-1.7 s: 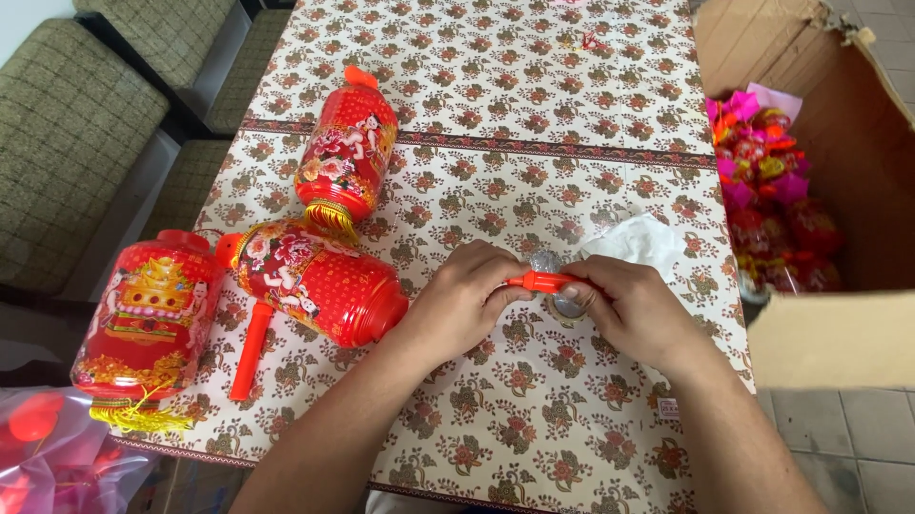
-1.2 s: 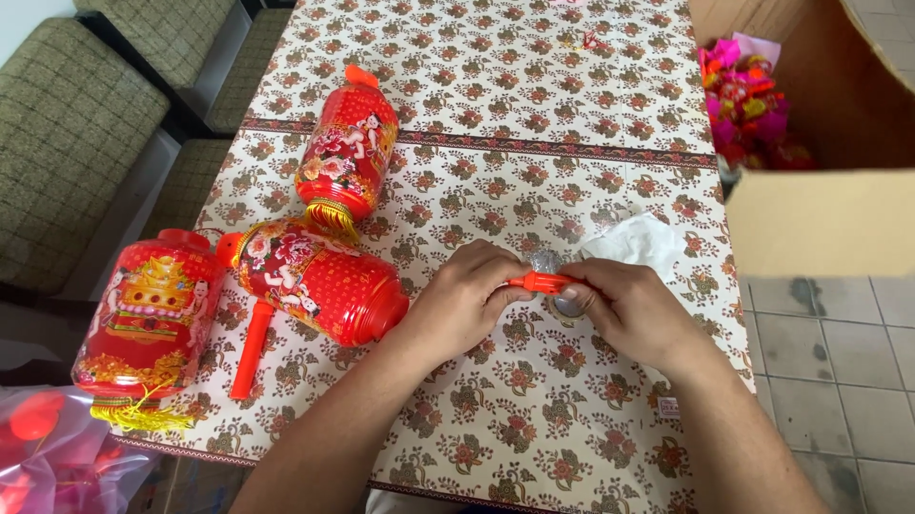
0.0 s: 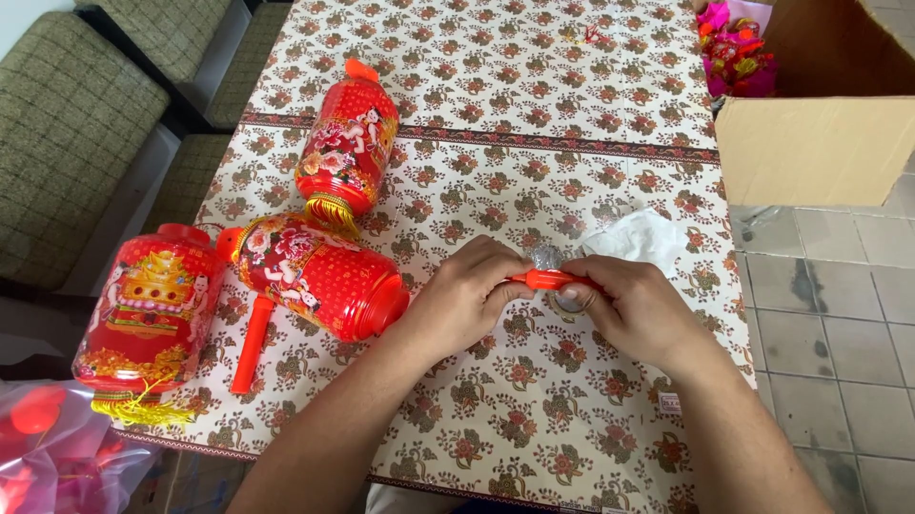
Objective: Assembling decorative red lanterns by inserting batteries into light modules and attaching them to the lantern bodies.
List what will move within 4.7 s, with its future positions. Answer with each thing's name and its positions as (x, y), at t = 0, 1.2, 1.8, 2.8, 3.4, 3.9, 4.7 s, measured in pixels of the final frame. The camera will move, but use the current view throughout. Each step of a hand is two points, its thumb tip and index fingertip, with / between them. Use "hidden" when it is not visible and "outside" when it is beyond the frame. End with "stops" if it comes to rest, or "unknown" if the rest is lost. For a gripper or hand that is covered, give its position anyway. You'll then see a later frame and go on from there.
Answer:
red lantern with yellow tassel: (317, 277) (317, 277) (342, 267) (313, 235) (309, 229) (270, 214) (227, 219)
orange-red handle tube: (570, 283) (577, 283) (619, 266) (596, 292) (601, 294) (602, 292) (537, 370)
small orange-red handle cap: (526, 278) (541, 273) (584, 254) (556, 286) (561, 290) (568, 284) (492, 352)
left hand: (531, 288)/(529, 273) (408, 218)/(398, 194) (303, 319)/(311, 209) (251, 248)/(228, 154) (244, 242)/(212, 148) (185, 232)/(138, 125) (116, 217)/(168, 162)
right hand: (558, 287)/(555, 277) (573, 286)/(567, 299) (617, 266)/(607, 276) (597, 300)/(577, 304) (599, 302)/(582, 298) (610, 294)/(590, 294) (532, 368)/(516, 387)

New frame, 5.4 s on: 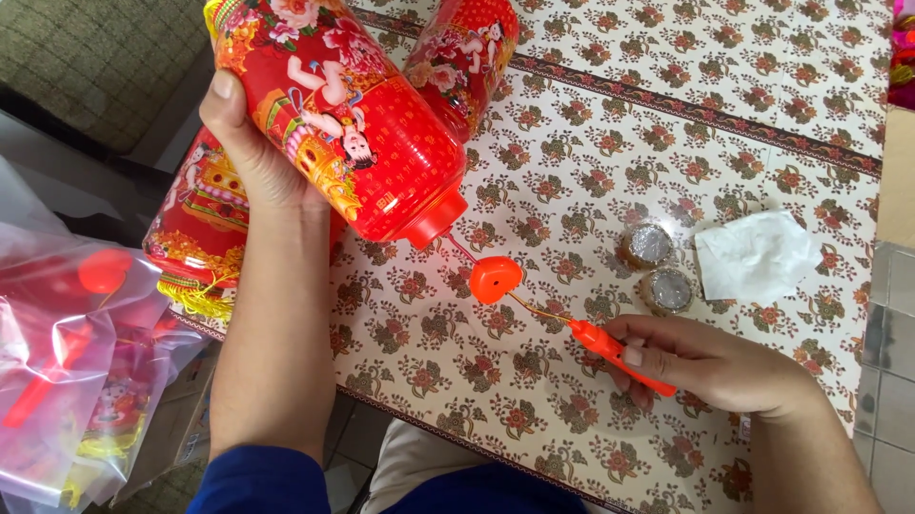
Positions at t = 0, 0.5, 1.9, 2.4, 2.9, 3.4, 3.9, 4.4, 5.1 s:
red lantern with yellow tassel: (343, 117) (345, 117) (387, 137) (400, 218) (393, 254) stops
orange-red handle tube: (629, 361) (630, 360) (685, 319) (711, 315) (711, 307) (696, 309) (689, 293) (694, 300) (699, 313)
small orange-red handle cap: (579, 328) (580, 327) (638, 300) (660, 291) (662, 283) (666, 301) (638, 278) (648, 289) (654, 300)
left hand: (231, 85)/(281, 23) (234, 84)/(287, 25) (322, 78)/(285, 38) (342, 178)/(265, 168) (543, 265)/(547, 235) (650, 286)/(679, 288) (613, 279)/(641, 265) (651, 299)/(666, 271) (661, 312)/(660, 282)
right hand: (625, 357)/(600, 373) (624, 355)/(606, 376) (677, 337)/(652, 340) (697, 337)/(669, 326) (701, 328)/(668, 311) (689, 323)/(654, 326) (685, 305)/(653, 283) (710, 301)/(696, 336) (704, 308)/(723, 354)

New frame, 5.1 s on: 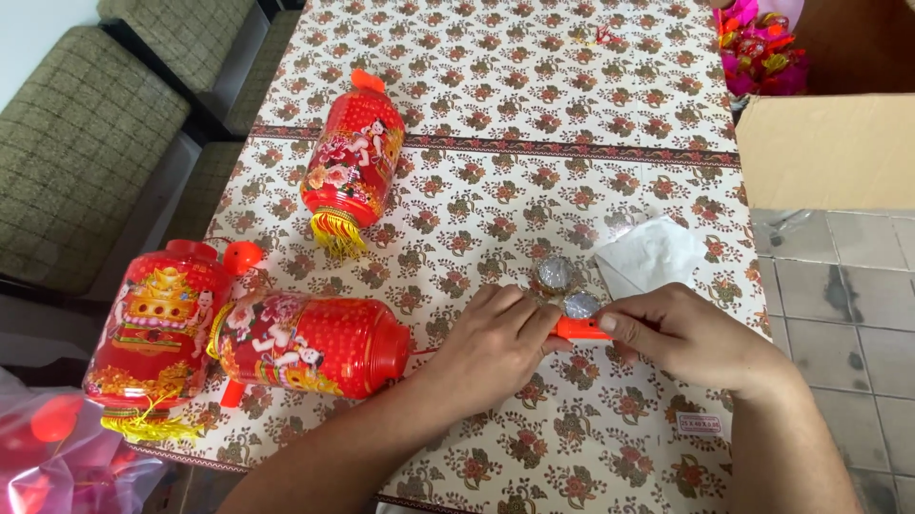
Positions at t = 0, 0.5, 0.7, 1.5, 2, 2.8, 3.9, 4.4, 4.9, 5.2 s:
orange-red handle tube: (596, 330) (603, 323) (604, 323) (605, 310) (604, 312) (581, 326) (577, 323) (588, 319) (593, 315) (606, 306)
small orange-red handle cap: (558, 327) (556, 320) (554, 322) (549, 312) (547, 311) (553, 320) (554, 320) (552, 317) (550, 312) (539, 303)
left hand: (564, 337)/(557, 310) (558, 330)/(553, 301) (564, 337)/(553, 305) (555, 327)/(543, 299) (547, 329)/(544, 294) (550, 336)/(551, 303) (552, 333)/(549, 302) (555, 333)/(548, 303) (553, 328)/(548, 294) (544, 319)/(538, 290)
right hand: (599, 325)/(628, 362) (607, 322)/(575, 304) (597, 332)/(587, 339) (593, 333)/(582, 302) (592, 340)/(587, 308) (582, 328)/(563, 323) (572, 336)/(564, 320) (580, 338)/(567, 311) (586, 332)/(576, 304) (590, 320)/(582, 295)

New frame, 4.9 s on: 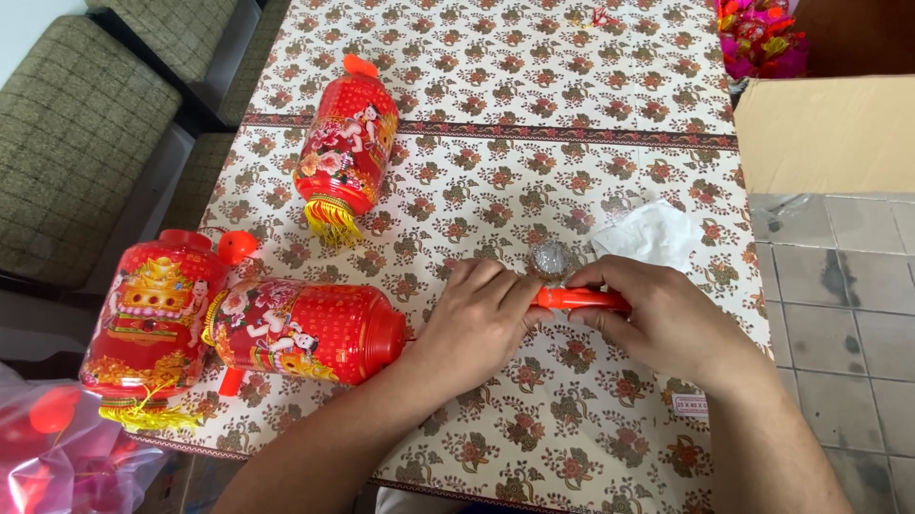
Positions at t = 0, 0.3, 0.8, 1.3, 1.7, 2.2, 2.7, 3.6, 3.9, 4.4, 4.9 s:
orange-red handle tube: (586, 300) (598, 291) (608, 286) (618, 284) (599, 321) (598, 289) (661, 213) (611, 252) (597, 263) stops
small orange-red handle cap: (543, 297) (532, 288) (519, 288) (506, 288) stops
blue and white battery: hidden hidden hidden hidden (531, 353) (538, 356) (561, 287) (526, 280) (582, 178) (572, 175) (573, 176)
blue and white battery: hidden hidden hidden hidden hidden (564, 344) hidden hidden hidden hidden (492, 270)
left hand: (547, 313)/(541, 279) (538, 305)/(532, 276) (540, 309)/(545, 277) (525, 277)/(581, 336) (519, 279)/(569, 336) (555, 301)/(582, 360) (546, 302)/(567, 312) (536, 292)/(523, 282) (501, 314)/(510, 275) (498, 289)/(512, 270) (490, 265)/(505, 254)
right hand: (579, 317)/(570, 290) (584, 305)/(575, 280) (604, 299)/(583, 270) (616, 293)/(588, 261) (593, 344)/(577, 292) (598, 305)/(593, 230) (665, 211)/(693, 166) (545, 285)/(531, 276) (570, 196)/(582, 190) (564, 196)/(578, 179) (563, 196)/(575, 174)

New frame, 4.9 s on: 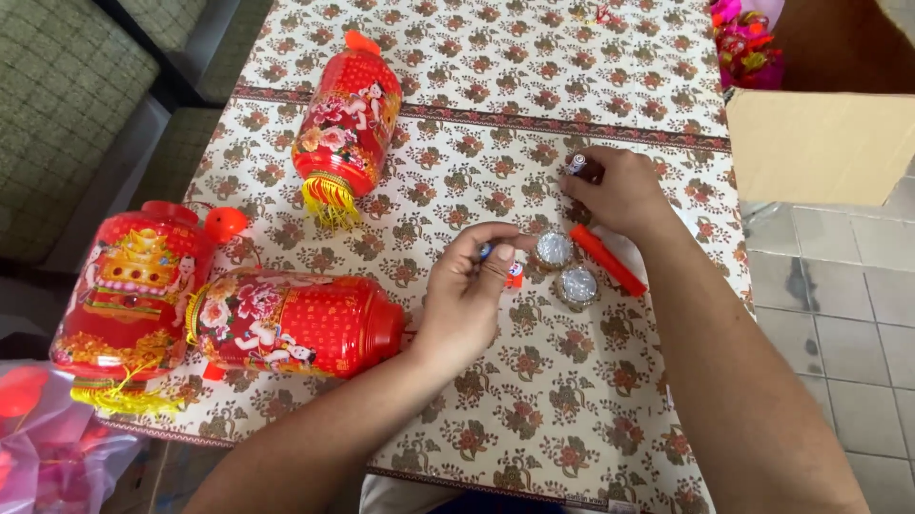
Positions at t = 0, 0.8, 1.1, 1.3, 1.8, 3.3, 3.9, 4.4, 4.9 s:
orange-red handle tube: (608, 260) (608, 260) (608, 260) (608, 260) (608, 260) (592, 266) (593, 272) (600, 273) (601, 277)
small orange-red handle cap: (515, 280) (515, 280) (515, 280) (515, 280) (515, 280) (541, 264) (537, 264) (540, 263) (543, 269)
blue and white battery: (578, 164) (532, 134) (527, 148) (529, 148) (535, 142) (625, 199) stops
blue and white battery: (493, 256) (527, 163) stops
left hand: (502, 247)/(517, 236) (484, 261)/(488, 206) (498, 294)/(515, 260) (468, 313)/(511, 270) (472, 317)/(508, 270) (530, 281)/(541, 251) (526, 281)/(533, 258) (531, 276)/(536, 262) (535, 281)/(535, 268)
right hand: (566, 185)/(579, 164) (520, 149)/(513, 130) (527, 156)/(527, 147) (521, 158)/(522, 156) (534, 166)/(528, 144) (611, 281)/(597, 246) (603, 277)/(585, 244) (591, 293)/(595, 263) (604, 274)/(601, 272)

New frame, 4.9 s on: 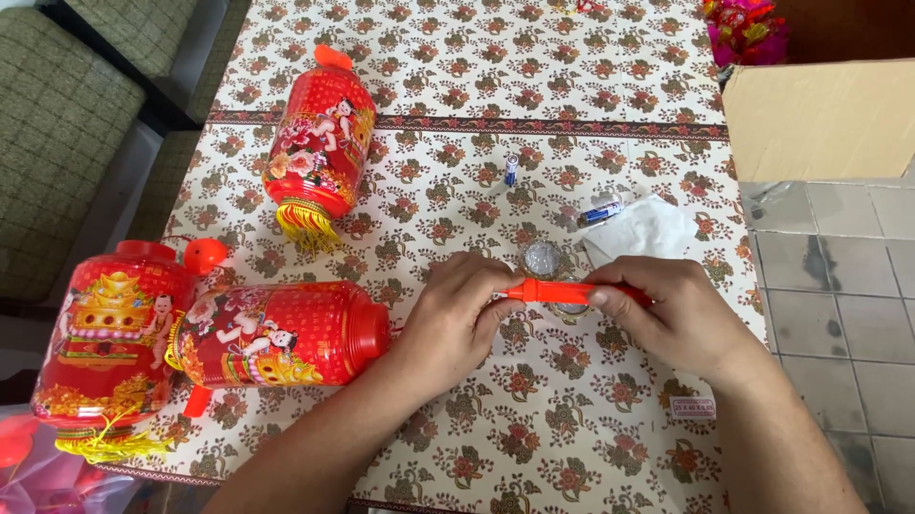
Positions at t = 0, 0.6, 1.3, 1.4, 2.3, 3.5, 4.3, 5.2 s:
orange-red handle tube: (586, 294) (590, 294) (581, 287) (580, 291) (598, 303) (582, 260) (566, 278) (583, 242)
white tissue: (645, 233) (645, 233) (645, 233) (645, 233) (645, 233) (621, 305) (587, 283) (534, 252)
left hand: (517, 302)/(516, 289) (509, 305)/(519, 289) (508, 304)/(512, 284) (519, 306)/(515, 287) (530, 309)/(532, 311) (520, 293)/(519, 289) (512, 294)/(510, 288) (538, 312)/(532, 307)
right hand: (589, 291)/(587, 288) (597, 305)/(587, 289) (575, 326)/(571, 272) (578, 312)/(569, 274) (638, 263)/(626, 271) (622, 292)/(615, 299) (581, 289)/(580, 260) (553, 286)/(528, 293)

